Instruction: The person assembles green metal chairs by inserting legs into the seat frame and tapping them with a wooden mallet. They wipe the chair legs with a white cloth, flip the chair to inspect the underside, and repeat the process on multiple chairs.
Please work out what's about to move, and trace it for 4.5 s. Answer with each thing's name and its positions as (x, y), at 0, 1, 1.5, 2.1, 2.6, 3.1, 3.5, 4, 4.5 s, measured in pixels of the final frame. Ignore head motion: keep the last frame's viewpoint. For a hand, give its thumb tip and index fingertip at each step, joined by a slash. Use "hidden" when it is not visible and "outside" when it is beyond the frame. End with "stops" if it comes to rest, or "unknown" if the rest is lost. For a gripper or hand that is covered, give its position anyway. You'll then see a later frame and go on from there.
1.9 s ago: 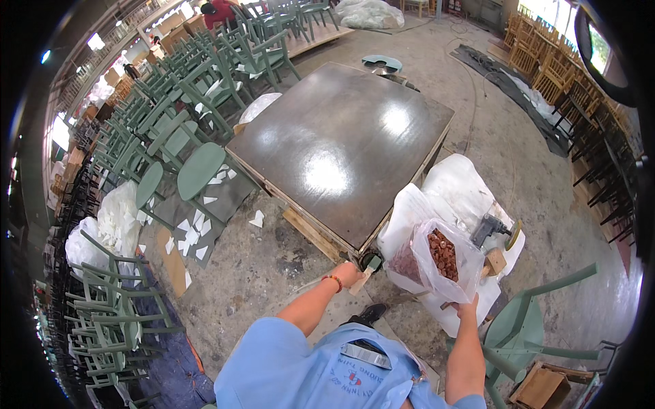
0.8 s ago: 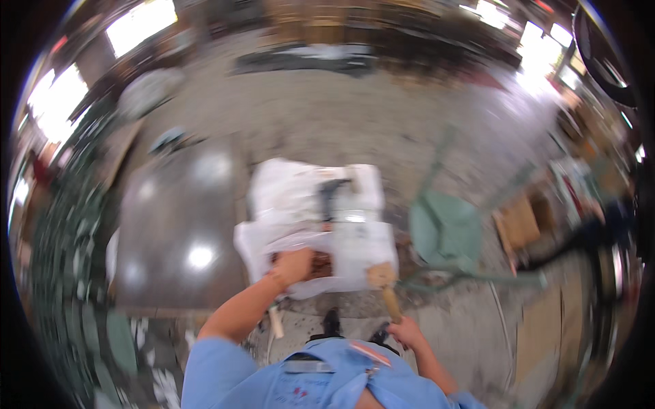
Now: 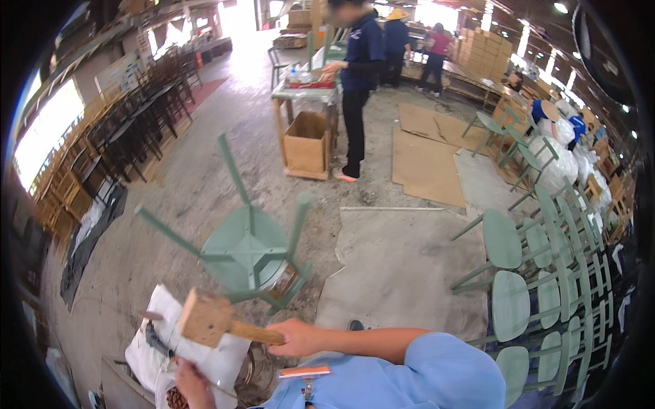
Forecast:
wooden mallet: (223, 323) (342, 193) (347, 204) (357, 193) (339, 190) (323, 176) (383, 66) (368, 155) (259, 132)
brown foot glide: hidden hidden (336, 242) (299, 193) stops
left hand: (189, 358)/(193, 366) (333, 250)/(335, 249) (333, 252)/(332, 244) (298, 196)/(301, 194) (300, 199)/(303, 196) (301, 201)/(303, 196) (300, 215)/(288, 209) (297, 214)/(282, 210) (282, 156)/(300, 168)
right hand: (273, 352)/(273, 343) (341, 245)/(344, 243) (347, 247)/(347, 247) (373, 240)/(368, 227) (368, 230)/(362, 213) (365, 209)/(357, 190) (403, 140)/(396, 121) (392, 190)/(390, 189) (291, 169)/(290, 160)

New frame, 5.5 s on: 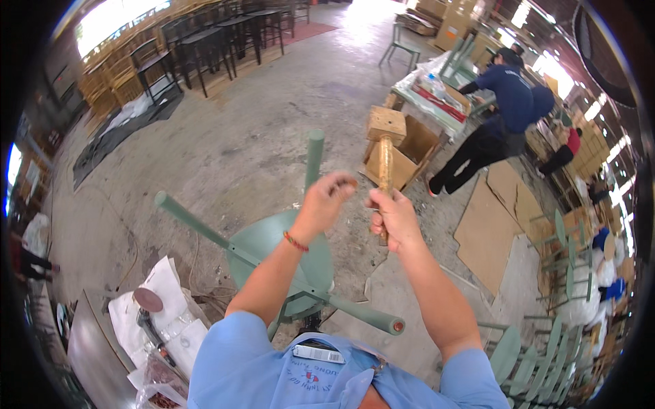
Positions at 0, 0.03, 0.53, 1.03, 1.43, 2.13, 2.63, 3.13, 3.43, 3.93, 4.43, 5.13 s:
wooden mallet: (386, 151) (384, 149) (373, 142) (344, 132) (429, 8) (414, 77) (397, 157) (465, 241) (424, 221) (208, 207) (189, 212) (164, 199)
brown foot glide: (348, 184) (336, 168) (317, 128) (315, 129) (316, 134) stops
brown foot glide: hidden hidden hidden hidden hidden hidden hidden hidden hidden (141, 218) (157, 194) (163, 192)
left hand: (345, 184)/(346, 176) (336, 172)/(336, 164) (313, 130)/(319, 129) (314, 132)/(319, 128) (310, 144)/(313, 135) (330, 158)/(324, 145) (339, 193)/(346, 190) (399, 297)/(407, 298) (308, 316)/(309, 289) (154, 214)/(157, 206) (161, 188)/(172, 183) (167, 189)/(175, 183)
right hand: (375, 192)/(376, 196) (376, 190)/(377, 195) (376, 186)/(377, 195) (369, 169)/(375, 151) (396, 96)/(405, 72) (406, 143)/(416, 123) (406, 231)/(412, 215) (417, 327)/(428, 305) (335, 335)/(344, 306) (223, 264)/(230, 269) (209, 263)/(217, 263) (184, 233)/(195, 227)

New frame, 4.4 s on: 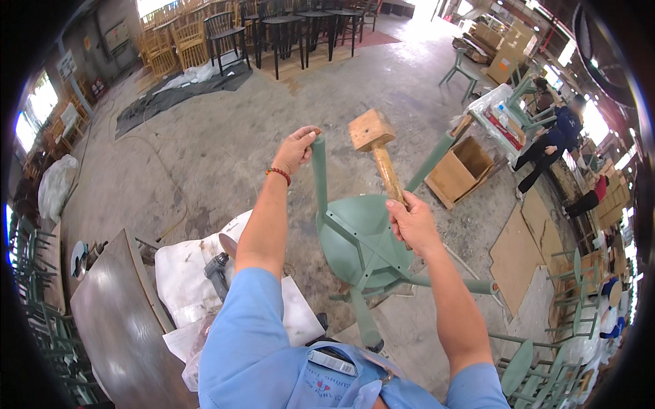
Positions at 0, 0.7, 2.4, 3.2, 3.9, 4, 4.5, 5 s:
wooden mallet: (381, 153) (348, 136) (458, 353) (474, 370) (456, 377) (453, 379) (435, 384) (419, 387)
brown foot glide: hidden hidden hidden (420, 387) (377, 333) stops
left hand: (315, 131)/(322, 131) (318, 134)/(323, 132) (380, 345)/(379, 351) (413, 386)/(413, 378) (364, 323)/(369, 312) (367, 320)/(371, 310) stops
right hand: (390, 201)/(389, 205) (368, 170)/(372, 170) (412, 367)/(417, 358) (420, 383)/(420, 374) (436, 377)/(431, 376) (435, 377)/(431, 378) (432, 382)/(431, 365) (438, 378)/(445, 354)

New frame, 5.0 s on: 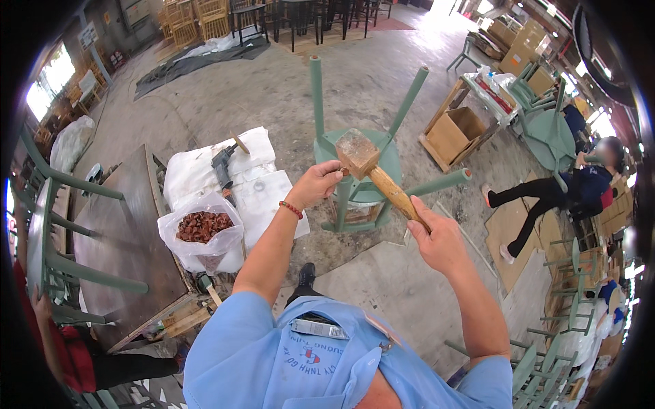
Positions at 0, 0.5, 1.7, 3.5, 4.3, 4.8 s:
wooden mallet: (375, 174) (382, 136) (242, 184) stops
green chair: (356, 174) (356, 174) (356, 174) (506, 198) (540, 236) hidden
left hand: (343, 174)/(348, 168) (356, 189)/(348, 170) (244, 233)/(240, 237) (491, 131)/(487, 136) (454, 244)/(450, 242) (433, 279)/(424, 277)
right hand: (410, 226)/(413, 199) (434, 213)/(428, 191) (302, 250)/(302, 244) (561, 217)/(557, 208) (520, 245)/(522, 233) (461, 249)/(456, 244)

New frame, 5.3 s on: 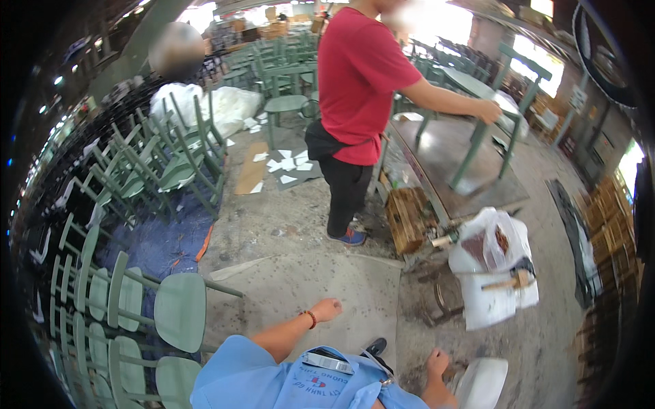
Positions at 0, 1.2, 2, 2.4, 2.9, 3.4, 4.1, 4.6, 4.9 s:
green chair: (476, 90) (476, 90) (486, 98) (487, 103) (484, 105) (459, 109) (471, 204) (495, 305) (521, 369)
left hand: (346, 308)/(344, 307) (328, 211)/(328, 214) (374, 188)/(371, 193) (443, 69)/(440, 73) (441, 72)/(445, 75) (410, 119)/(414, 122) (517, 68)/(519, 75) unknown
right hand: (436, 349)/(435, 355) (509, 146)/(500, 155) (505, 116)/(504, 121) (500, 110)/(501, 113) (491, 112)/(494, 116) (478, 7)/(499, 17) (467, 362)/(492, 318) outside/(390, 402) outside/(366, 407)

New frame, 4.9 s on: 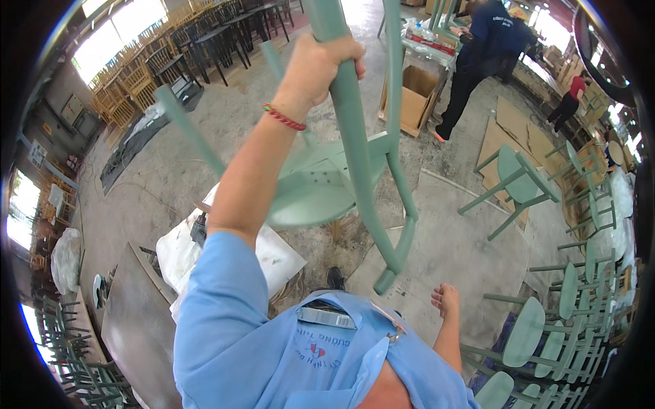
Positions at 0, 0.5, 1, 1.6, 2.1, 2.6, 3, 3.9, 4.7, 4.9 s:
green chair: (322, 184) (329, 168) stops
small paintbrush: (244, 356) (244, 356) (244, 356) (249, 355) (268, 250) (317, 204) (316, 199) (430, 148) (438, 147) (438, 156)
left hand: (359, 50)/(354, 51) (330, 184)/(324, 177) (287, 271)/(281, 272) (269, 356)/(270, 362) (307, 260)/(315, 263) (328, 206)/(309, 191) (330, 204)/(316, 191) (324, 201)/(313, 192) (322, 204)/(312, 194) (322, 206)/(312, 195)
right hand: (441, 285)/(438, 285) (434, 261)/(431, 263) (410, 221)/(408, 223) (353, 261)/(354, 261) (292, 265)/(287, 251) (338, 215)/(334, 196) (336, 209)/(333, 193) (436, 162)/(440, 154) (445, 152)/(449, 150) (445, 164)/(450, 159)

